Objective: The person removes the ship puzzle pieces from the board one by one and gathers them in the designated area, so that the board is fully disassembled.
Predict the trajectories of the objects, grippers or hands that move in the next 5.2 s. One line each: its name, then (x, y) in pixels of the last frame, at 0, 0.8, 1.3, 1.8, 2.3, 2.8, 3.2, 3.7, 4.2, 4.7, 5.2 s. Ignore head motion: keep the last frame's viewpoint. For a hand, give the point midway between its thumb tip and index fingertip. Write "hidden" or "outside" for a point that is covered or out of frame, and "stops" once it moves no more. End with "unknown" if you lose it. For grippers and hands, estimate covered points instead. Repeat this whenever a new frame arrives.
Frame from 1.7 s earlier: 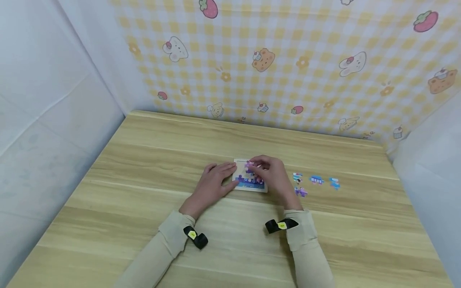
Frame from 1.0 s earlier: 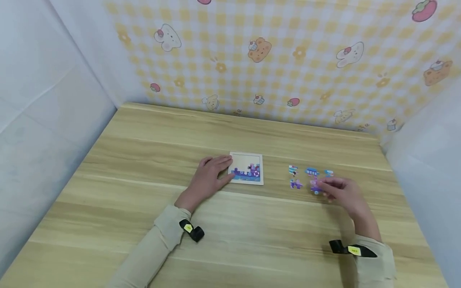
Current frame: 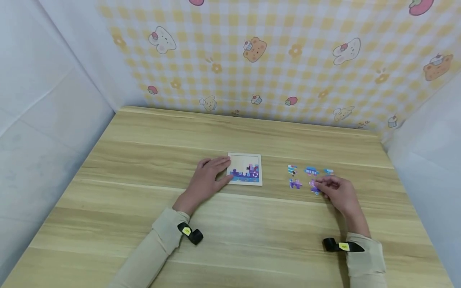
purple and pink puzzle edge piece: (253, 169) (253, 169) (253, 169) (253, 169) (253, 168) (253, 167) (253, 162) (314, 172) (334, 191) stops
right hand: (316, 184) (328, 172) (266, 163) (247, 171) (248, 172) (249, 168) (254, 161) (318, 175) (339, 193) stops

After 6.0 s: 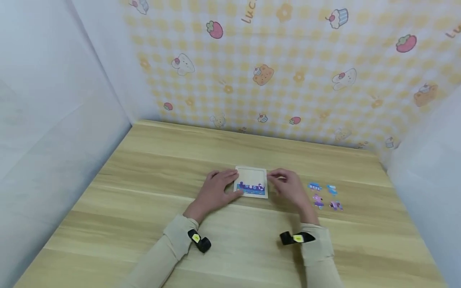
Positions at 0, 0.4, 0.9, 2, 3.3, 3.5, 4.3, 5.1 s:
blue and purple ship-tip corner piece: (241, 187) (241, 188) (242, 188) (242, 186) (302, 211) stops
right hand: (267, 178) (239, 181) (238, 185) (240, 185) (304, 211) (303, 211) (303, 212) (306, 204)

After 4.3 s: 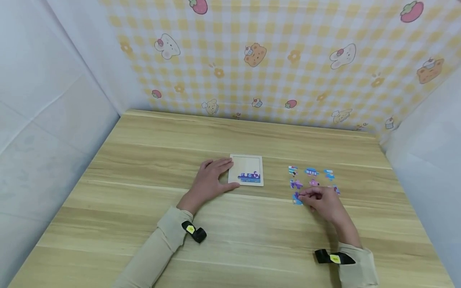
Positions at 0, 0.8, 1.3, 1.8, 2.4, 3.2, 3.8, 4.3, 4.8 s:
puzzle piece with ship hull windows: (246, 178) (246, 178) (246, 178) (245, 177) (244, 177) (244, 177) (256, 175) (315, 193) (317, 204)
right hand: (299, 198) (302, 190) (266, 169) (241, 176) (240, 179) (242, 175) (259, 176) (319, 194) (323, 205)

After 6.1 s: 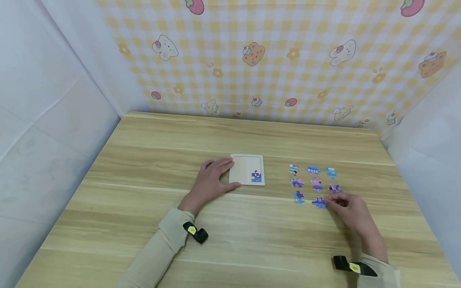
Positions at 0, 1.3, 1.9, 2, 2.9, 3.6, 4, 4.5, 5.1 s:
puzzle corner piece with life ring: (256, 176) (256, 176) (256, 176) (256, 176) (289, 181) (344, 207) stops
right hand: (325, 203) (253, 174) (253, 176) (253, 176) (289, 179) (344, 205) stops

